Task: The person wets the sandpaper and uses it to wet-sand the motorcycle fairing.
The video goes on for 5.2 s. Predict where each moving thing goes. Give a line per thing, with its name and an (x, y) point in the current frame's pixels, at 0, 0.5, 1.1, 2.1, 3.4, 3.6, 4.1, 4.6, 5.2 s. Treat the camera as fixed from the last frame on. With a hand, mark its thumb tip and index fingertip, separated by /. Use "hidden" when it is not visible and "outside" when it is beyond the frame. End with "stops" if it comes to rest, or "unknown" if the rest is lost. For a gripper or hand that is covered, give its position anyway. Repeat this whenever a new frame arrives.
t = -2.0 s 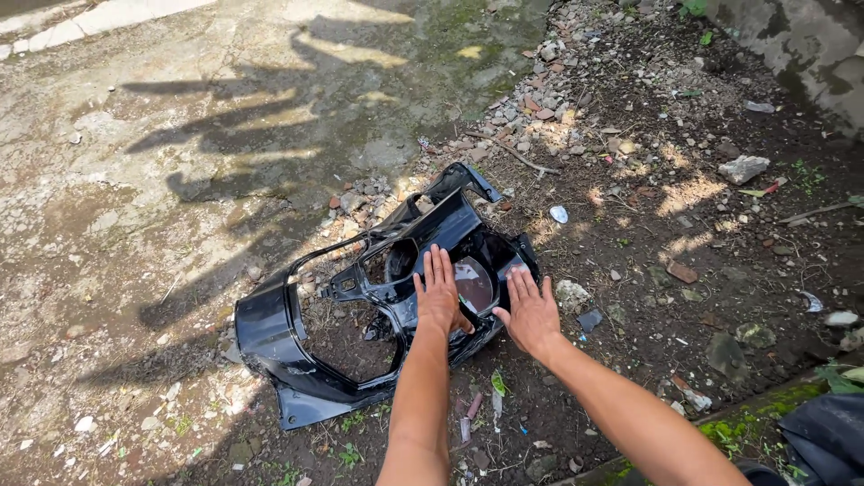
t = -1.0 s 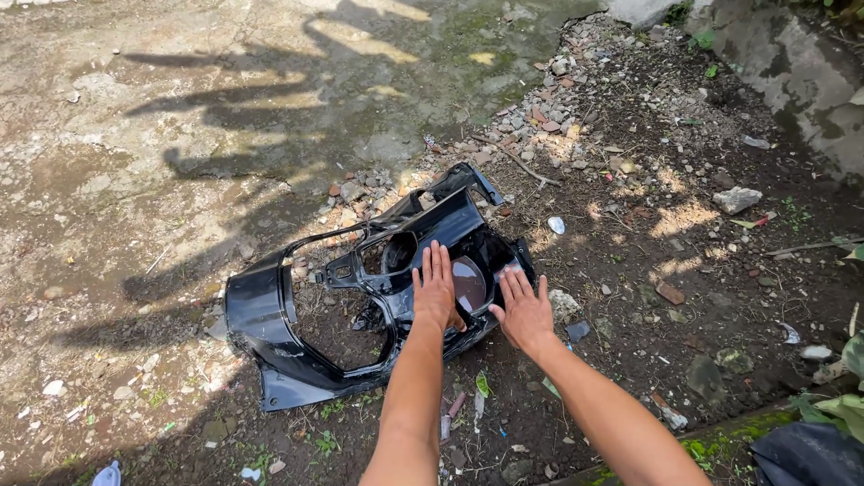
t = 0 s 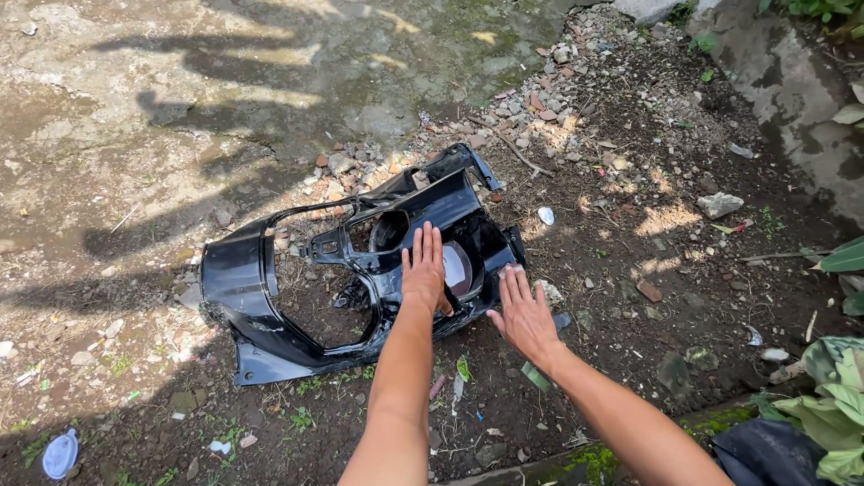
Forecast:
small piece of grey sandpaper: (512, 274) (510, 271) (509, 271) (507, 270) (496, 275) (484, 297) (493, 285) (496, 273) (501, 269)
left hand: (450, 315)/(437, 232) (452, 315)/(437, 232) (452, 316)/(437, 231) (461, 321)/(428, 254) stops
right hand: (487, 313)/(503, 278) (485, 306)/(500, 274) (484, 306)/(499, 274) (483, 305)/(496, 273) (477, 309)/(487, 279) (467, 332)/(476, 300) (473, 319)/(481, 290) (478, 305)/(486, 277) (481, 300)/(490, 273)

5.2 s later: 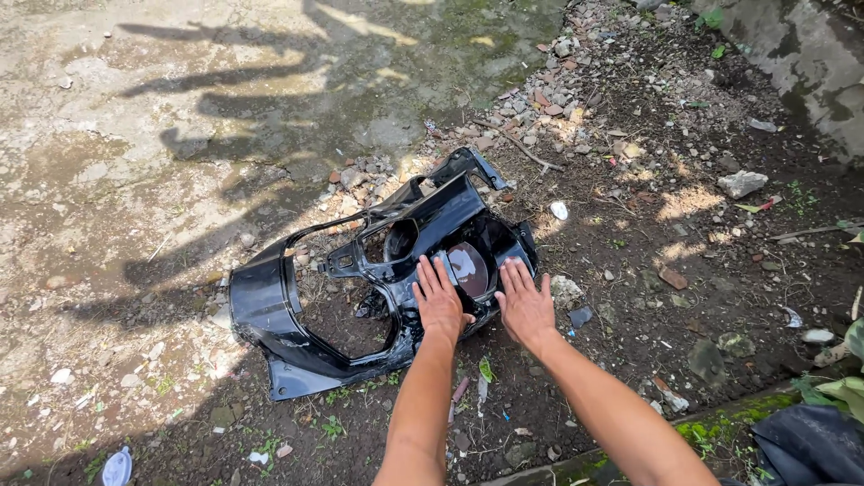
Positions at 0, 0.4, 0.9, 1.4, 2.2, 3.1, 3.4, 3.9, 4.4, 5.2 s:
small piece of grey sandpaper: (513, 267) (501, 294) (502, 295) (508, 286) (501, 291) (506, 284) (499, 292) (501, 297) (505, 290) (510, 273)
right hand: (496, 299)/(502, 272) (488, 326)/(493, 296) (487, 330)/(493, 297) (491, 322)/(498, 291) (487, 323)/(492, 293) (480, 322)/(495, 289) (479, 330)/(491, 294) (478, 334)/(492, 299) (483, 328)/(497, 292) (495, 303)/(500, 275)

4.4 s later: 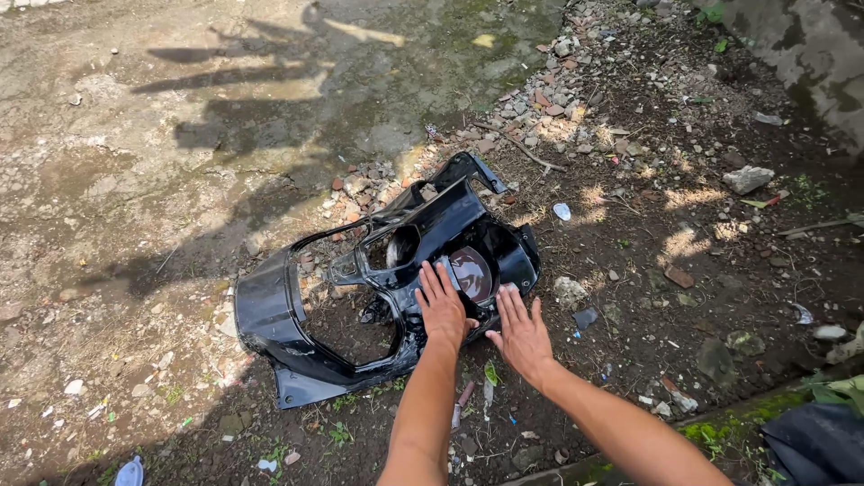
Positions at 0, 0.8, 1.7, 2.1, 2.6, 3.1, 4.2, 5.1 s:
small piece of grey sandpaper: (508, 293) (512, 276) (508, 291) (510, 275) (511, 274) (507, 283) (513, 287) (514, 266)
right hand: (487, 332)/(499, 296) (498, 306)/(502, 278) (494, 326)/(499, 296) (496, 305)/(502, 278) (497, 304)/(502, 276) (492, 317)/(499, 287) (498, 319)/(504, 290) (496, 296)/(505, 268)

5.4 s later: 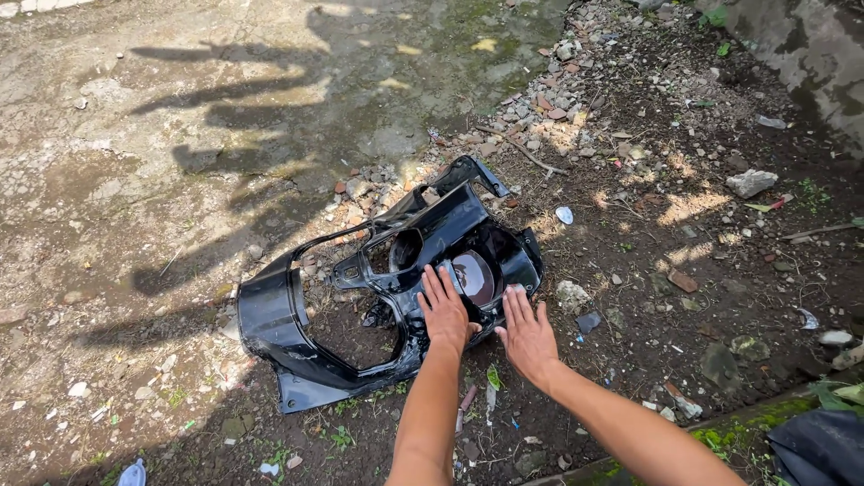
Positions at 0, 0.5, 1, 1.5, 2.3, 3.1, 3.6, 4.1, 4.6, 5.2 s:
small piece of grey sandpaper: (514, 294) (512, 288) (515, 275) (514, 278) (514, 287) (513, 292) (512, 293) (514, 283) stops
right hand: (497, 327)/(506, 297) (495, 324)/(504, 294) (497, 306)/(506, 278) (497, 310)/(505, 281) (496, 322)/(504, 291) (497, 323)/(504, 293) (496, 330)/(504, 298) (496, 317)/(505, 287) (497, 310)/(505, 281) (494, 309)/(504, 280)

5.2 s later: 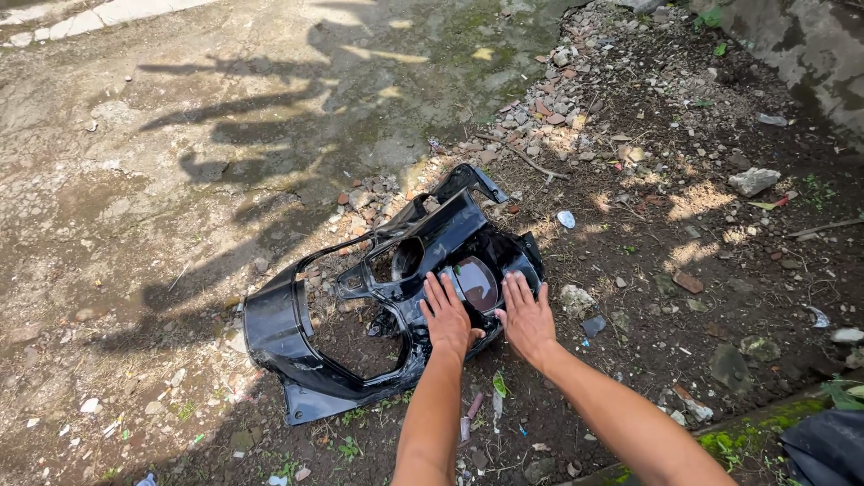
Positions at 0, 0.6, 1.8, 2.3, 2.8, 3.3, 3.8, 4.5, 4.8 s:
right hand: (496, 314)/(505, 285) (494, 315)/(506, 286) (497, 314)/(508, 285) (497, 313)/(507, 285) (500, 317)/(506, 287) (502, 331)/(505, 298) (500, 330)/(506, 300) (497, 320)/(504, 290) (493, 331)/(502, 301)

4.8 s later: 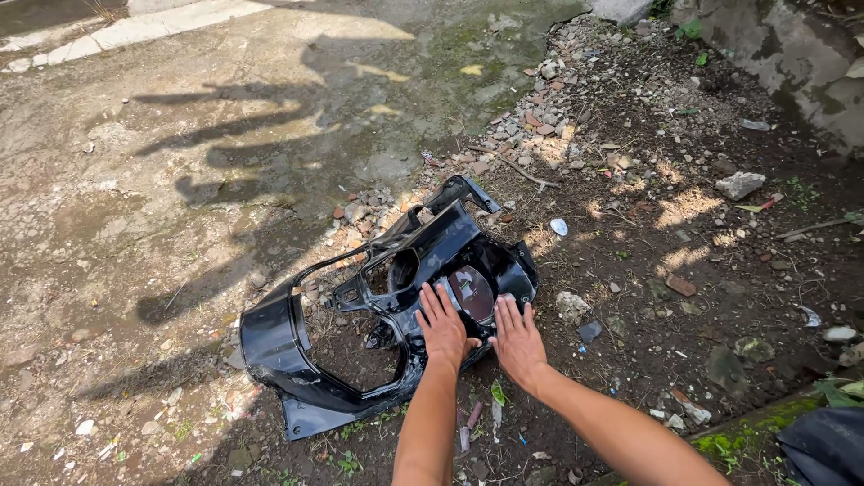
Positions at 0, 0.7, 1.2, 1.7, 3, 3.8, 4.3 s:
right hand: (489, 339)/(497, 309) (496, 345)/(500, 314) (494, 335)/(499, 305) (496, 322)/(502, 293) (497, 321)/(502, 293) (495, 324)/(500, 295) (495, 331)/(501, 302)

